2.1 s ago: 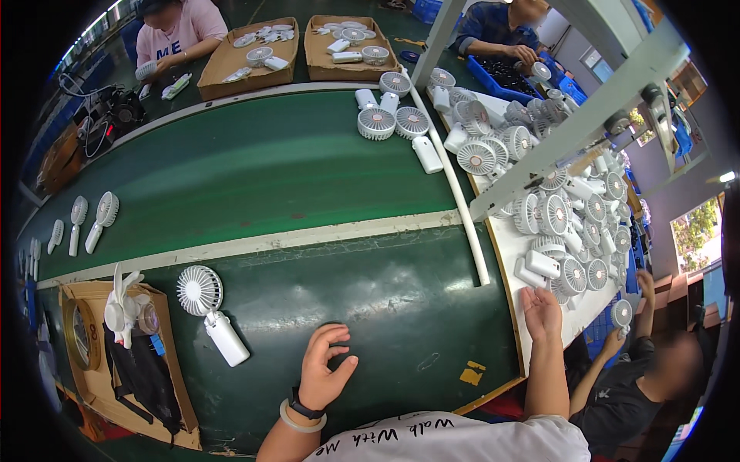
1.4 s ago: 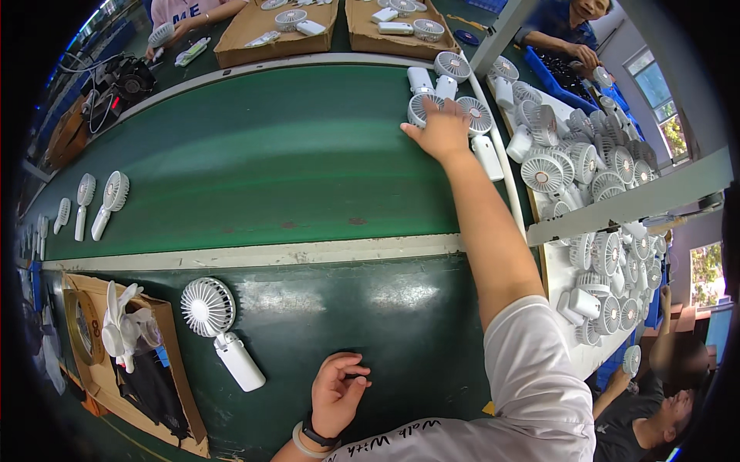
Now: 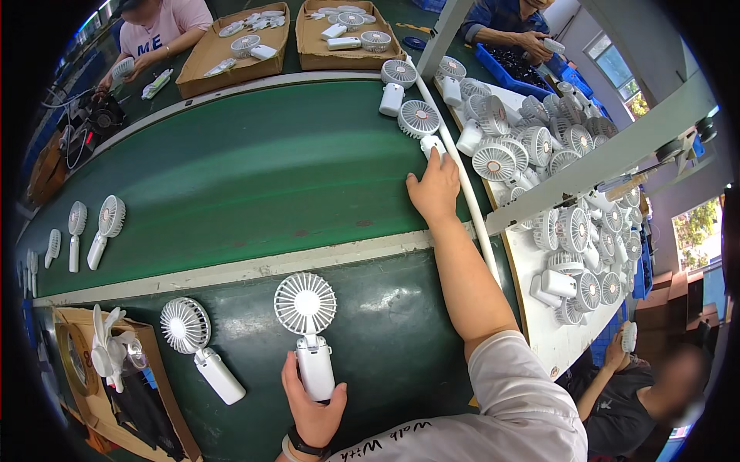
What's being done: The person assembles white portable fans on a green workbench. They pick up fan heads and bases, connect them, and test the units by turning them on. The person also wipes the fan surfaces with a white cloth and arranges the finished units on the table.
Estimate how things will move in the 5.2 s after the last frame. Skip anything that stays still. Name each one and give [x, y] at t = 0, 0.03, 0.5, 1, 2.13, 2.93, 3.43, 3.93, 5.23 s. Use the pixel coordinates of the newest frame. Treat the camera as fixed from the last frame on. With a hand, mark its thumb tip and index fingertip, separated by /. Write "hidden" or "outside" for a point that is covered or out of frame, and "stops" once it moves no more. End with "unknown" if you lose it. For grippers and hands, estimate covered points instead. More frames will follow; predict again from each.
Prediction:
white portable fan: [309, 333] [308, 333] [304, 329] [304, 330] [305, 329] [303, 332] [309, 331] [291, 319] [298, 328]
white portable fan: [425, 131] [425, 130] [421, 139] [342, 164] [343, 170] [342, 164] [353, 154] [347, 123] [384, 258]
white portable fan: [395, 85] [395, 85] [395, 85] [395, 85] [395, 85] [395, 85] [395, 85] [395, 85] [427, 247]
left hand: [333, 386]/[294, 353] [330, 386]/[293, 354] [321, 383]/[312, 357] [323, 383]/[311, 354] [316, 386]/[319, 368] [325, 384]/[333, 372] [341, 383]/[346, 365] [325, 379]/[332, 357] [349, 382]/[350, 360]
right hand: [415, 175]/[438, 149] [415, 175]/[439, 149] [414, 177]/[424, 152] [374, 201]/[369, 171] [376, 195]/[388, 167] [374, 195]/[386, 167] [382, 185]/[397, 162] [376, 145]/[389, 127] [410, 306]/[433, 281]

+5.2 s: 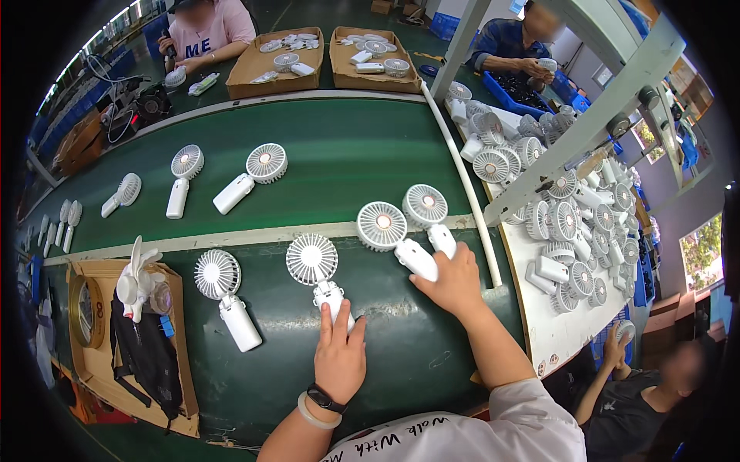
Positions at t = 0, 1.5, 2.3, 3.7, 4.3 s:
white portable fan: [228, 299] [228, 299] [228, 299] [224, 296] [254, 296]
white portable fan: [321, 282] [346, 281] [346, 283] [340, 277] [340, 277]
white portable fan: [397, 240] [405, 254] stops
clear bottle with white glove on top: [142, 284] [142, 284] [145, 277] [342, 334] [342, 329]
left hand: [359, 345]/[362, 321] [381, 346]/[362, 321] [169, 287]/[127, 292] [276, 328]/[246, 304] [294, 336]/[281, 308]
right hand: [417, 281]/[437, 262] [359, 284]/[353, 283] [348, 303]/[343, 297] [332, 362]/[314, 332] [333, 357]/[321, 311]

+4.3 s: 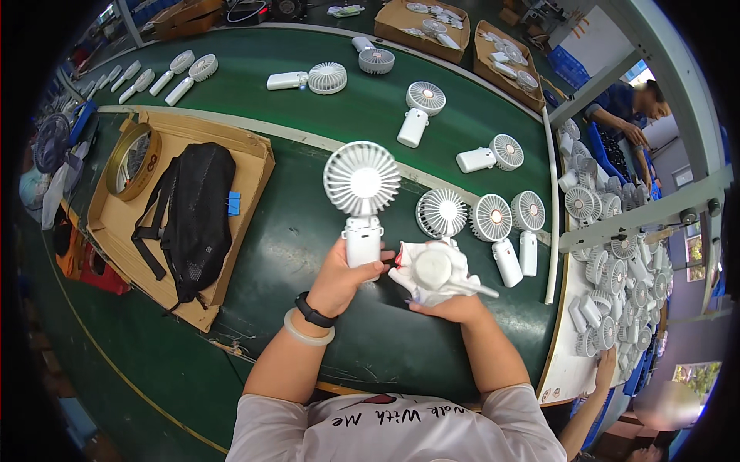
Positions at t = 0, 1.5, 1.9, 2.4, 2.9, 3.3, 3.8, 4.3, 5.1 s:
white portable fan: [363, 209] [348, 204] [356, 205] [358, 202] [365, 211] [388, 220] [382, 222] [335, 202] [340, 201]
clear bottle with white glove on top: [435, 274] [412, 266] [459, 287] [405, 263] [417, 300] [423, 277] [426, 266] [420, 295] [425, 271]
left hand: [383, 263]/[377, 232] [346, 242]/[347, 217] [337, 236]/[363, 222] [354, 240]/[353, 211] [351, 249]/[366, 218] [372, 261]/[364, 222] [368, 265]/[364, 228] [331, 242]/[345, 215] [342, 243]/[349, 210]
right hand: [409, 299]/[419, 251] [391, 273]/[386, 250] [431, 320]/[433, 272] [390, 257]/[386, 232] [404, 317]/[404, 291] [403, 283]/[403, 252] [403, 272]/[404, 241] [390, 317]/[400, 270] [410, 285]/[421, 253]

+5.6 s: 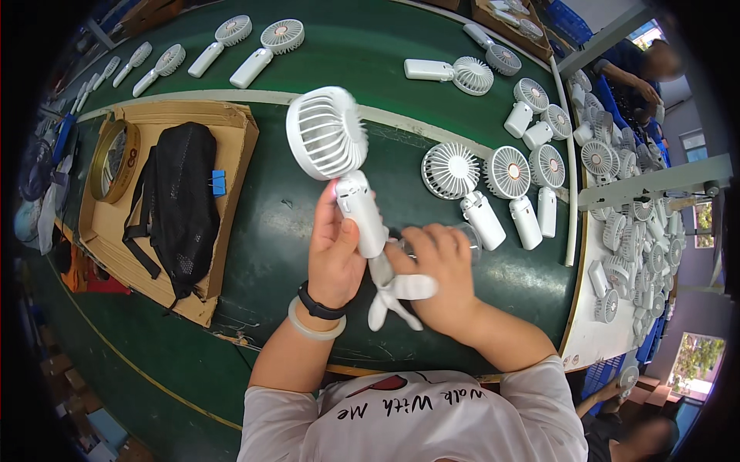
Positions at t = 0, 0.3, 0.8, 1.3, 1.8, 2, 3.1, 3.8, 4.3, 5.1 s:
white portable fan: [343, 171] [344, 172] [360, 171] [367, 184] [367, 184] [367, 184] [367, 184] [354, 176] [400, 162] [373, 193]
white portable fan: [464, 193] [464, 193] [464, 193] [464, 193] [464, 193] [464, 193] [464, 193] [464, 193] [467, 194] [469, 251]
white portable fan: [516, 195] [516, 195] [516, 195] [516, 195] [516, 195] [516, 195] [516, 195] [523, 194] [527, 198] [527, 227]
clear bottle with white glove on top: [416, 263] [436, 273] [439, 227] [452, 233] [291, 208] [203, 133] [200, 136] [210, 134] stops
left hand: [352, 220]/[346, 181] [336, 216]/[354, 183] [352, 211]/[361, 179] [404, 269]/[386, 191] [349, 236]/[311, 195] [240, 154]/[189, 126] [224, 158]/[197, 142] [349, 214]/[343, 179] [398, 183]/[402, 168] [383, 216]/[385, 198]
right hand: [401, 270]/[392, 247] [427, 285]/[428, 247] [432, 237]/[425, 205] [419, 273]/[426, 208] [429, 228]/[437, 192] [426, 225]/[433, 197] [431, 218]/[435, 201] [485, 236]/[508, 210] [466, 242]/[489, 206] [509, 190]/[509, 173]

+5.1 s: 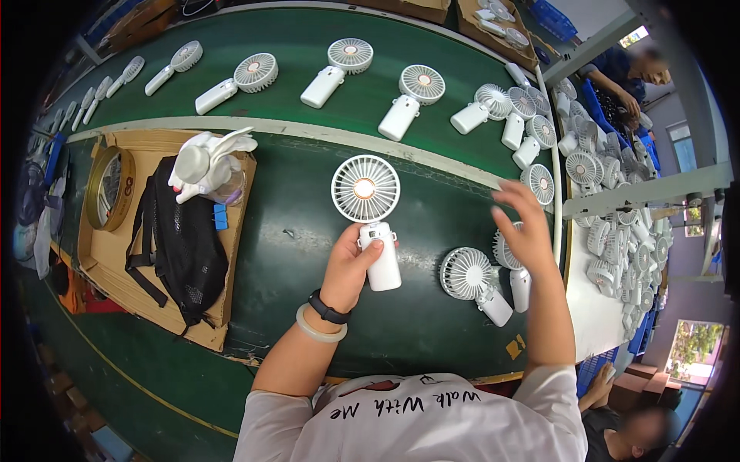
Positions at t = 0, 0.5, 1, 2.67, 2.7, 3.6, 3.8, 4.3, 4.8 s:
white portable fan: [371, 221] [369, 219] [374, 219] [362, 226] [363, 226] [368, 231] [367, 232] [331, 222] [329, 231]
white portable fan: [413, 99] [425, 95] [430, 184] [436, 204] [440, 204] [422, 212] [391, 243] [367, 205] [356, 223]
white portable fan: [339, 69] [339, 69] [339, 69] [339, 69] [339, 69] [339, 69] [339, 69] [466, 100] [479, 119]
left hand: [381, 242]/[382, 224] [380, 243]/[380, 220] [385, 243]/[385, 220] [350, 232]/[375, 223] [350, 232]/[375, 223] [355, 233]/[383, 217] [343, 236]/[377, 233] [313, 232]/[350, 221] [318, 226]/[381, 222]
right hand: [498, 212]/[498, 196] [422, 133]/[429, 117] [476, 200]/[473, 187] [435, 229]/[431, 204] [438, 227]/[432, 202] [413, 248]/[417, 220] [384, 273]/[398, 216] [441, 127]/[458, 112] [414, 249]/[422, 287]

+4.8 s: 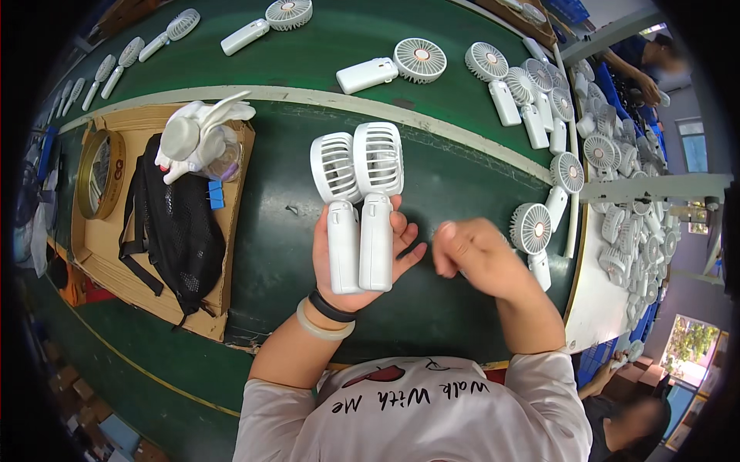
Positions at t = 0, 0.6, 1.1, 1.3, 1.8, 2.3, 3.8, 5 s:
white portable fan: [340, 208] [354, 227] [357, 232] [354, 225] [346, 222] [351, 223] [361, 231] hidden
white portable fan: [489, 276] [489, 276] [489, 276] [489, 276] [489, 276] [489, 276] [489, 276] [493, 257]
white portable fan: [377, 201] [392, 210] [392, 210] [387, 203] [376, 199] [378, 198] [394, 205] hidden
white portable fan: [395, 66] [395, 66] [395, 66] [395, 66] [432, 71] [506, 121] [521, 194] hidden
left hand: [326, 202]/[398, 197] [335, 229]/[404, 210] [347, 245]/[380, 174] [353, 232]/[388, 187] [339, 228]/[378, 201] [348, 233]/[377, 197] [363, 247]/[387, 190] [473, 317]/[487, 295]
right hand: [438, 230]/[443, 270] [474, 231]/[468, 254] [400, 257]/[405, 254] [459, 159]/[450, 178] [388, 89]/[401, 74] [527, 155]/[489, 141] [501, 226]/[498, 193] [628, 310]/[622, 303]

